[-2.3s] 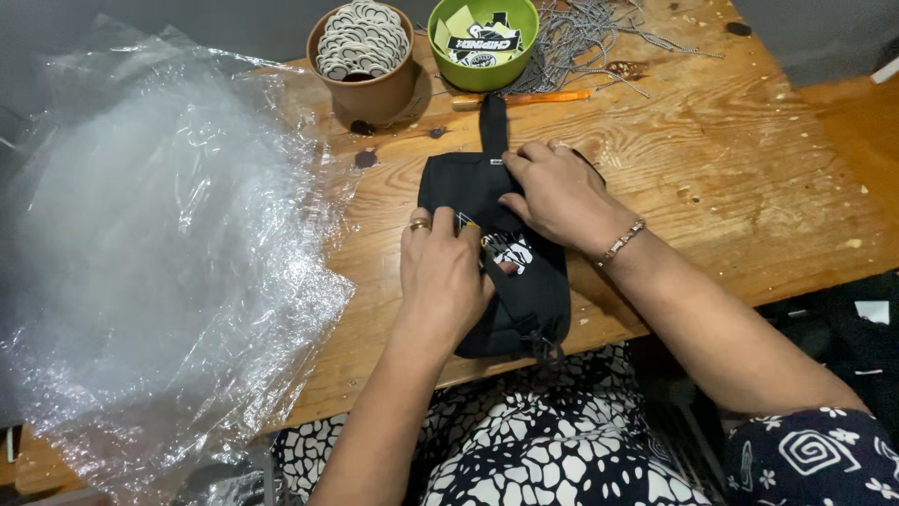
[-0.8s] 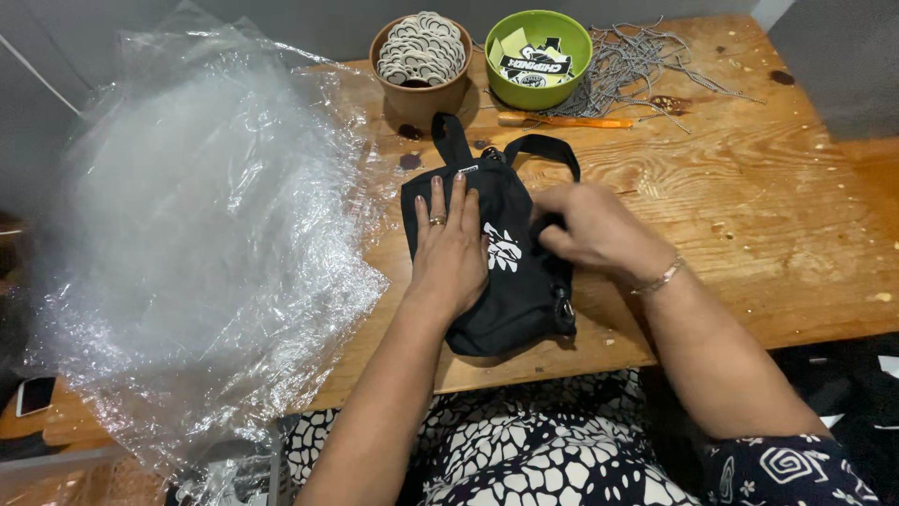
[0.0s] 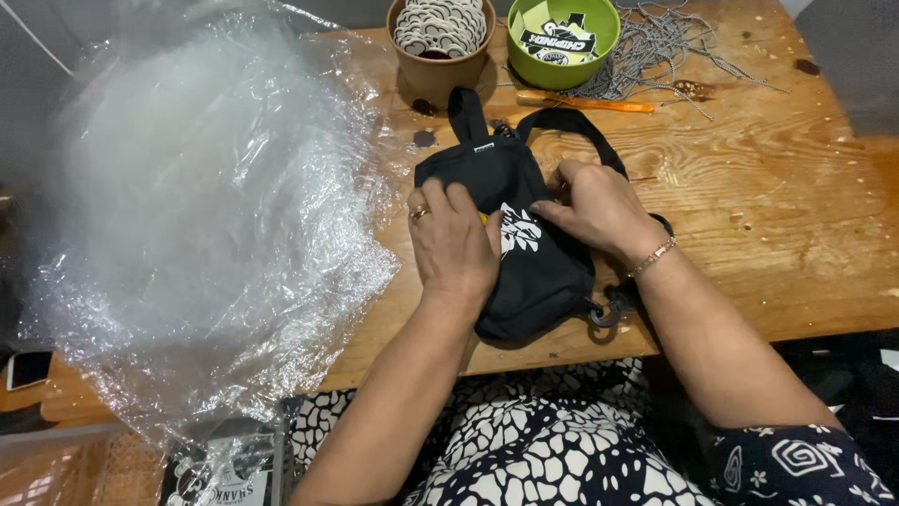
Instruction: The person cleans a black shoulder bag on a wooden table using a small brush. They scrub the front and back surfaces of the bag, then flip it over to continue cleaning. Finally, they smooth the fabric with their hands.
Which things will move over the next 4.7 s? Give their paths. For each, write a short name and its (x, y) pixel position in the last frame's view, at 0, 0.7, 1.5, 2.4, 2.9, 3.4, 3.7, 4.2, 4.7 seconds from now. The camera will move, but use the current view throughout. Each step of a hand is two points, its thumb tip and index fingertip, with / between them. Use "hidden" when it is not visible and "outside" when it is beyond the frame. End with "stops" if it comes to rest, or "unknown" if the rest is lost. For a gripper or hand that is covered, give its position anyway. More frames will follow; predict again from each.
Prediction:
black shoulder bag: (508, 242) (514, 244) (495, 249) (498, 249) (500, 253) (499, 252) (497, 253) (497, 255) (479, 241)
left hand: (498, 222)/(462, 202) (494, 208)/(480, 218) (545, 202)/(506, 154) (522, 188)/(510, 188) (500, 173)/(492, 135) (497, 176)/(494, 158) (496, 177)/(494, 162) (503, 180)/(493, 160) (480, 159)/(469, 149)
right hand: (539, 204)/(556, 188) (538, 210)/(550, 197) (528, 176)/(525, 160) (523, 169)/(519, 166) (528, 173)/(522, 170) (531, 166)/(541, 162) (529, 150)/(533, 143) (526, 155)/(531, 157) (554, 223)/(555, 227)

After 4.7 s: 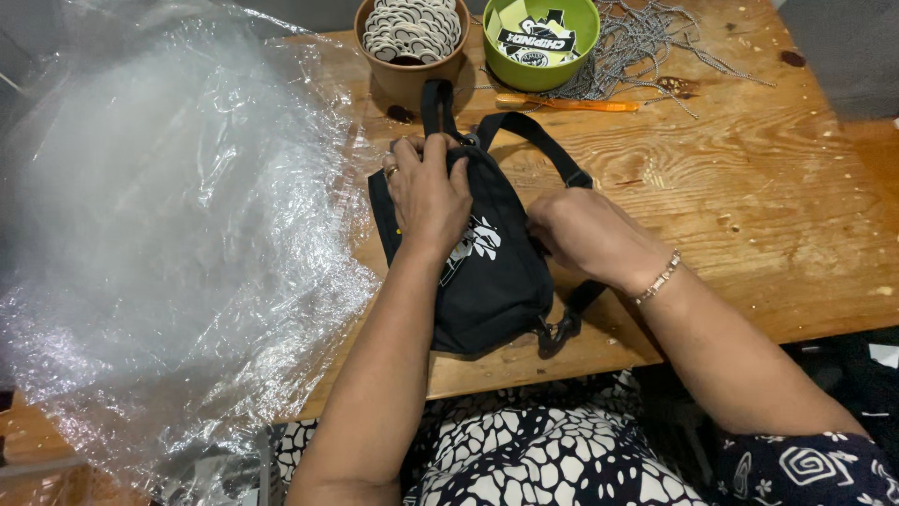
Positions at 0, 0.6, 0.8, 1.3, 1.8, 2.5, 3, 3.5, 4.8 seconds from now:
black shoulder bag: (464, 250) (457, 246) (457, 247) (459, 246) (490, 250) (494, 246) (476, 246) (480, 251) (477, 241)
left hand: (462, 164)/(451, 154) (516, 165)/(460, 164) (512, 205)/(487, 218) (504, 203)/(486, 219) (483, 203)/(472, 213) (477, 191)/(460, 200) (479, 192)/(453, 208) (505, 212)/(488, 217) (487, 160)/(460, 136)
right hand: (541, 231)/(542, 234) (548, 290)/(555, 286) (548, 291)/(557, 292) (541, 254)/(544, 252) (543, 188)/(558, 182) (577, 138)/(583, 136) (703, 165)/(697, 151) (613, 130)/(612, 81) (530, 293)/(504, 274)

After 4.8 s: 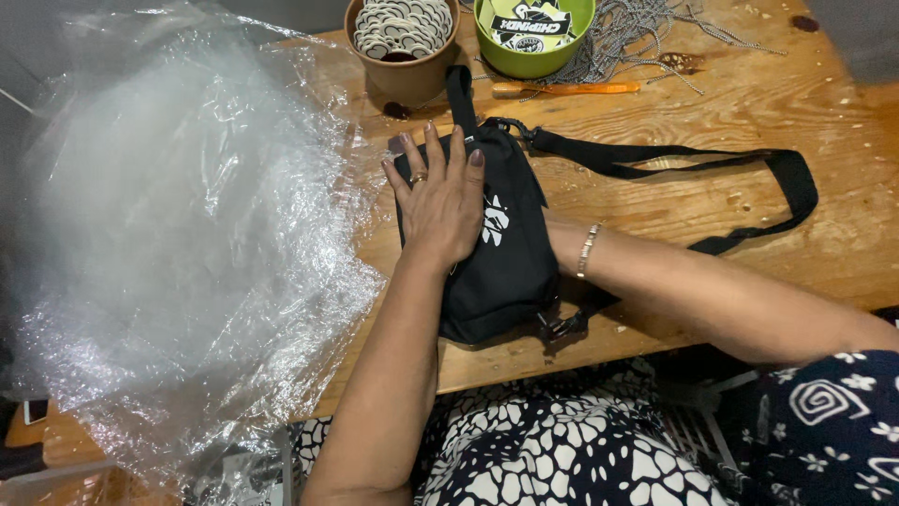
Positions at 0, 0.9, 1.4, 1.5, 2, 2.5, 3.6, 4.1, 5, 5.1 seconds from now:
black shoulder bag: (478, 235) (485, 236) (488, 240) (490, 244) (489, 237) (490, 227) stops
orange toothbrush: (566, 89) (566, 89) (566, 89) (566, 89) (561, 87) (545, 209) (503, 150) (496, 150) (561, 203) (589, 162)
left hand: (482, 154)/(455, 131) (501, 193)/(469, 144) (509, 200)/(466, 149) (508, 218)/(471, 156) (508, 201)/(470, 147) (479, 152)/(481, 135) (537, 219)/(522, 180) (529, 228)/(516, 186) (549, 238)/(474, 147) (554, 243)/(478, 144)
right hand: (534, 285)/(508, 266) (526, 222)/(538, 165) (501, 187)/(530, 164) (472, 210)/(464, 165) (549, 101)/(551, 96) (557, 215)/(544, 207) (498, 158)/(491, 161) (476, 154)/(480, 158) (566, 208)/(566, 201) (590, 164)/(587, 159)

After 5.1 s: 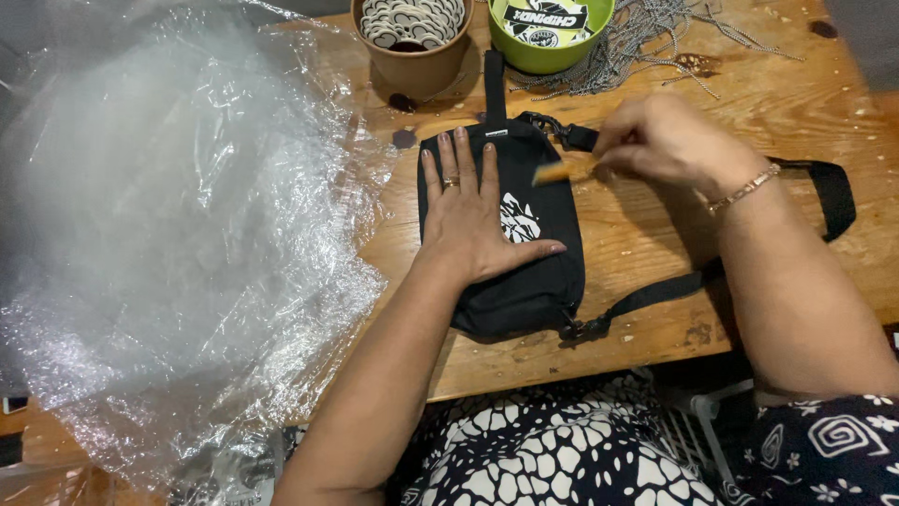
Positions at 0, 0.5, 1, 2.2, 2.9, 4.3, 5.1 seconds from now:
orange toothbrush: (604, 166) (599, 141) (576, 151) (571, 188) (593, 133) (529, 281) (612, 221)
left hand: (565, 249)/(489, 143) (566, 253)/(488, 141) (565, 254)/(489, 142) (540, 189)/(488, 148) (532, 188)/(481, 134) (516, 165)/(500, 146) (523, 181)/(509, 147)
right hand: (603, 167)/(601, 162) (598, 148)/(596, 138) (568, 153)/(566, 148) (562, 197)/(560, 185) (579, 133)/(578, 128) (535, 287)/(522, 288) (614, 227)/(606, 220)

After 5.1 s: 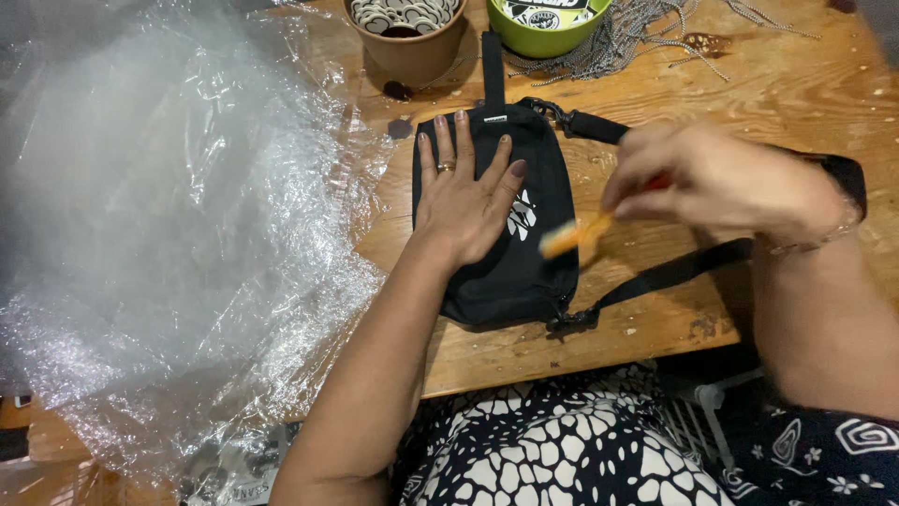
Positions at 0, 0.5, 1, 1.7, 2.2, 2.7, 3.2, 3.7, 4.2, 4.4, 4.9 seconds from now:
orange toothbrush: (612, 214) (577, 225) (619, 112) (648, 121) (600, 134) (540, 285) (615, 193) (621, 157) (635, 89) (547, 143) (534, 151)
left hand: (520, 172)/(507, 136) (506, 160)/(486, 125) (464, 162)/(466, 109) (476, 161)/(449, 104) (468, 149)/(461, 107) (505, 150)/(485, 133) (491, 157)/(488, 130) (500, 157)/(490, 130) (513, 163)/(483, 118) (511, 160)/(472, 125) (522, 171)/(449, 100)
right hand: (615, 219)/(607, 211) (574, 228)/(567, 225) (594, 116)/(600, 107) (653, 137)/(643, 110) (616, 148)/(596, 136) (559, 284)/(556, 287) (640, 194)/(618, 186) (637, 154)/(630, 152) (639, 97)/(649, 95) (546, 155)/(550, 143) (509, 157)/(507, 146)

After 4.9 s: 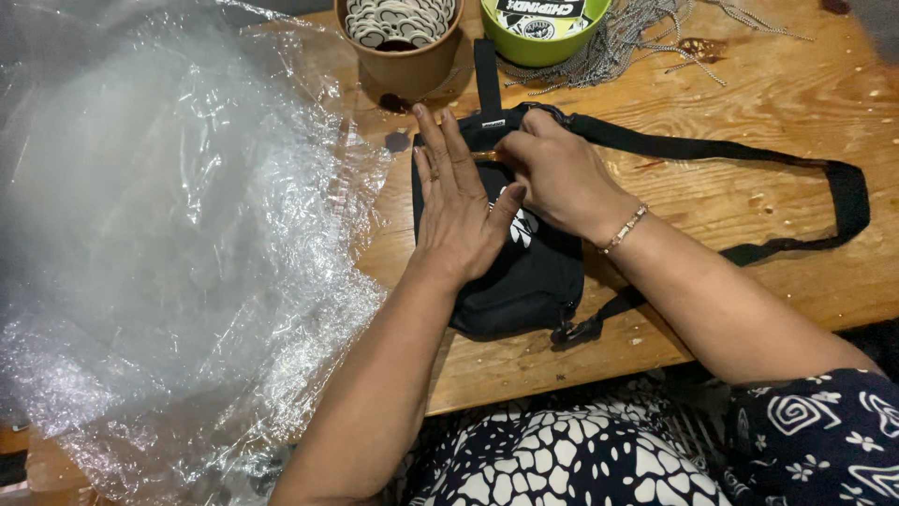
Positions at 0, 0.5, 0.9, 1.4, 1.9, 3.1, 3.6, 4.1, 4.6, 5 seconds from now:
orange toothbrush: (534, 162) (542, 154) (586, 139) (586, 131) (547, 225) (550, 220) (535, 193) (527, 144) (555, 148) (557, 141)
left hand: (522, 185)/(446, 114) (523, 178)/(448, 115) (513, 165)/(458, 119) (504, 159)/(456, 117) (478, 162)/(447, 105) (472, 151)/(458, 108) (470, 164)/(453, 105) (490, 175)/(450, 107) (498, 165)/(463, 125) (485, 153)/(465, 122)
right hand: (509, 168)/(506, 157) (547, 161)/(542, 151) (602, 141)/(599, 139) (590, 132)/(595, 125) (550, 226)/(557, 216) (555, 213)/(553, 206) (527, 194)/(543, 189) (501, 149)/(509, 139) (558, 142)/(550, 137) (570, 137)/(569, 128)

